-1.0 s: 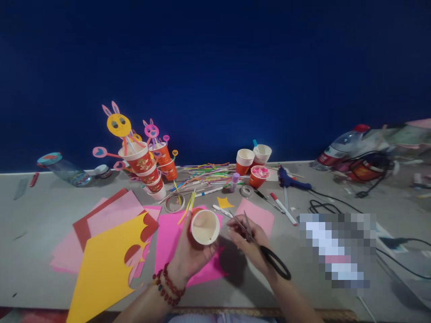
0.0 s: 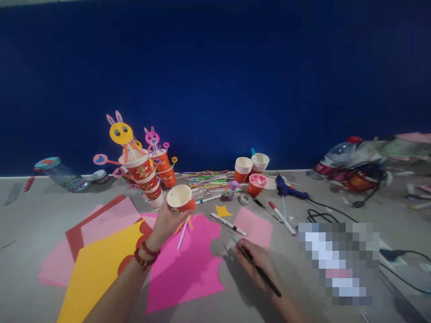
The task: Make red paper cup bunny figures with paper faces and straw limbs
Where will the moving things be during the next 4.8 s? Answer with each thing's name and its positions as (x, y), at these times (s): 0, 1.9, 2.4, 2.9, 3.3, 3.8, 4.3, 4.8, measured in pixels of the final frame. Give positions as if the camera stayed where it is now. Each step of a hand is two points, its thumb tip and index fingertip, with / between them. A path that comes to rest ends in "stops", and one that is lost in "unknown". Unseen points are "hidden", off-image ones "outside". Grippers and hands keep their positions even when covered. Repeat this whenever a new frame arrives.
red paper cup: (181, 199) (198, 206) stops
black-handled scissors: (253, 263) hidden (293, 264) (279, 249) (272, 242) stops
yellow and white straw bundle: (185, 228) (185, 228) (185, 228) (185, 228) (185, 228) (185, 228) (183, 235) (181, 242)
left hand: (192, 208)/(182, 195) (218, 277)/(231, 257) outside/(306, 320) (238, 281)/(247, 287) (182, 218)/(185, 214) (200, 213)/(191, 191) (199, 213)/(191, 195) (186, 213)/(186, 210)

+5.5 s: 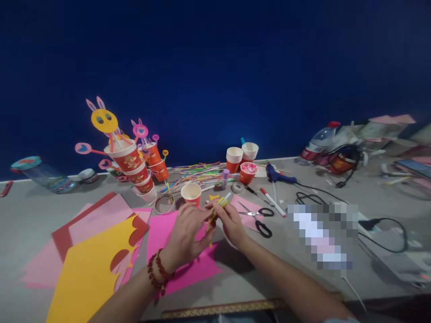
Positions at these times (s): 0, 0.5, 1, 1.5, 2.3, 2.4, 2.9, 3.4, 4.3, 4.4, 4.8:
red paper cup: (191, 194) (191, 194) (191, 194) (191, 194) (190, 195) (188, 193) (184, 191) (208, 215) stops
yellow and white straw bundle: (218, 208) (211, 220) (215, 217) (216, 212) (234, 201) (235, 199) (235, 196) (242, 207) (231, 208) (231, 208) (233, 203)
left hand: (210, 227)/(214, 217) (211, 224)/(208, 227) (208, 223)/(205, 228) (187, 208)/(183, 205) (193, 200)/(180, 181) (192, 199)/(180, 182) (188, 197)/(178, 182) (206, 225)/(203, 202) (207, 228)/(206, 204) stops
right hand: (214, 205)/(206, 208) (206, 217)/(212, 219) (209, 211)/(213, 216) (213, 207)/(215, 212) (233, 191)/(234, 196) (231, 192)/(233, 196) (231, 193)/(231, 198) (229, 213)/(225, 211) (220, 216)/(214, 211) (220, 216)/(214, 213) (221, 211)/(217, 210)

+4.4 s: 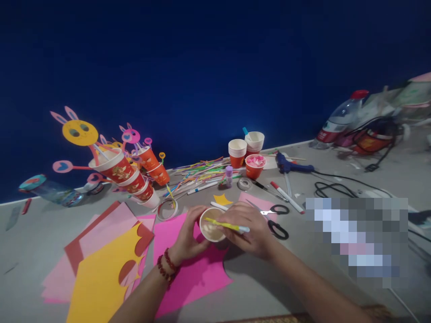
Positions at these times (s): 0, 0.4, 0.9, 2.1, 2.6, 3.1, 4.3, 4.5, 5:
yellow and white straw bundle: (228, 225) (230, 219) (236, 217) (237, 223) (233, 224) (236, 223) (233, 222) (234, 215) (227, 221)
left hand: (212, 235)/(207, 210) (213, 235)/(209, 211) (216, 240)/(208, 211) (221, 242)/(213, 212) (220, 241)/(212, 211) (222, 242)/(214, 212) (225, 243)/(213, 209) (226, 242)/(214, 209) (216, 242)/(208, 216)
right hand: (221, 226)/(215, 223) (222, 220)/(218, 219) (226, 216)/(225, 218) (220, 222)/(219, 223) (221, 223)/(221, 225) (217, 223)/(218, 225) (218, 221)/(218, 223) (217, 221)/(216, 218) (222, 227)/(223, 226)

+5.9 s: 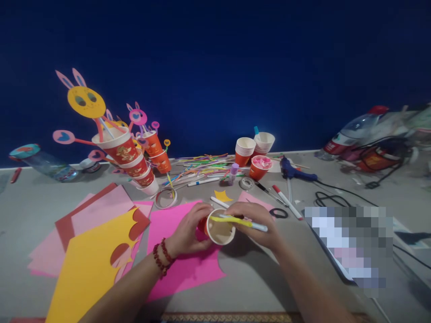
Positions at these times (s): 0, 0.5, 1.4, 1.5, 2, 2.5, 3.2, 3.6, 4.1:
red paper cup: (219, 226) (218, 225) (213, 218) (214, 221) (214, 225) (214, 225) (215, 228) (219, 227) (219, 226)
yellow and white straw bundle: (238, 222) (239, 223) (236, 217) (237, 224) (237, 227) (233, 226) (224, 203) (221, 202) (221, 201)
left hand: (215, 238)/(215, 211) (215, 238)/(215, 210) (216, 237)/(209, 206) (216, 239)/(209, 207) (214, 238)/(209, 212) (215, 240)/(207, 209) (199, 213)/(204, 210) (197, 213)/(203, 213) (193, 211)/(198, 210)
right hand: (231, 224)/(225, 220) (228, 224)/(224, 222) (222, 228)/(221, 220) (220, 226)/(218, 213) (223, 225)/(216, 222) (217, 225)/(215, 222) (212, 230)/(212, 211) (216, 227)/(215, 212) (217, 228)/(215, 210)

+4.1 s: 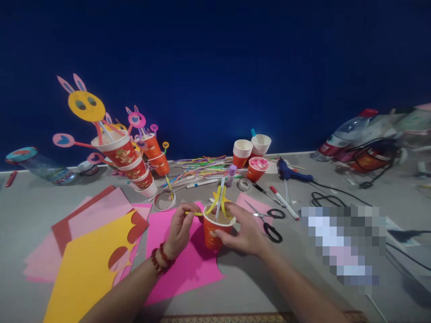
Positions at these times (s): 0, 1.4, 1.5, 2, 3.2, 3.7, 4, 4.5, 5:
red paper cup: (218, 227) (201, 215) (201, 215) (201, 226) (202, 228) (203, 221) stops
yellow and white straw bundle: (220, 202) (205, 191) (205, 191) (203, 211) (205, 210) (208, 203) (210, 212) (209, 204) (210, 207)
left hand: (191, 213)/(197, 212) (196, 215)/(199, 207) (196, 216)/(199, 206) (210, 246)/(212, 221) (210, 246)/(208, 223) (206, 239)/(207, 217) (210, 245)/(207, 217) (207, 245)/(208, 215) (210, 245)/(206, 210)
right hand: (216, 229)/(214, 212) (226, 219)/(227, 224) (225, 219)/(226, 224) (221, 230)/(220, 230) (226, 225)/(228, 238) (226, 227)/(228, 237) (226, 224)/(231, 236) (227, 227)/(230, 236) (221, 229)/(222, 232)

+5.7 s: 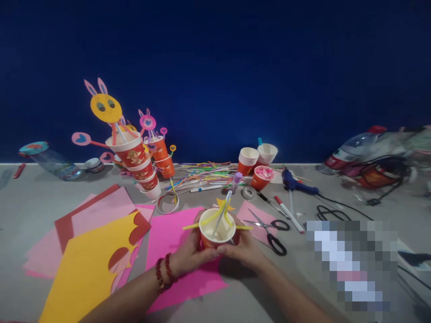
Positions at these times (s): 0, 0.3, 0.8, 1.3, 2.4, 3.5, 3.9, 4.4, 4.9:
red paper cup: (216, 230) (217, 230) (217, 239) (198, 213) (209, 226) (214, 223) (213, 226) (207, 217) (205, 215)
yellow and white straw bundle: (222, 214) (220, 219) (221, 237) (189, 186) (210, 201) (220, 206) (220, 205) (209, 198) (206, 193)
left hand: (217, 248)/(217, 221) (193, 226)/(205, 210) (218, 267)/(214, 219) (202, 211)/(209, 208) (215, 238)/(211, 219) (220, 240)/(215, 213) (216, 245)/(216, 218) (211, 234)/(209, 210) (210, 223)/(205, 208)
right hand: (219, 253)/(215, 213) (216, 249)/(215, 215) (214, 257)/(214, 219) (213, 227)/(212, 229) (243, 206)/(241, 213) (216, 196)/(227, 207) (212, 195)/(225, 207) (221, 224)/(214, 205) (225, 210)/(222, 193)

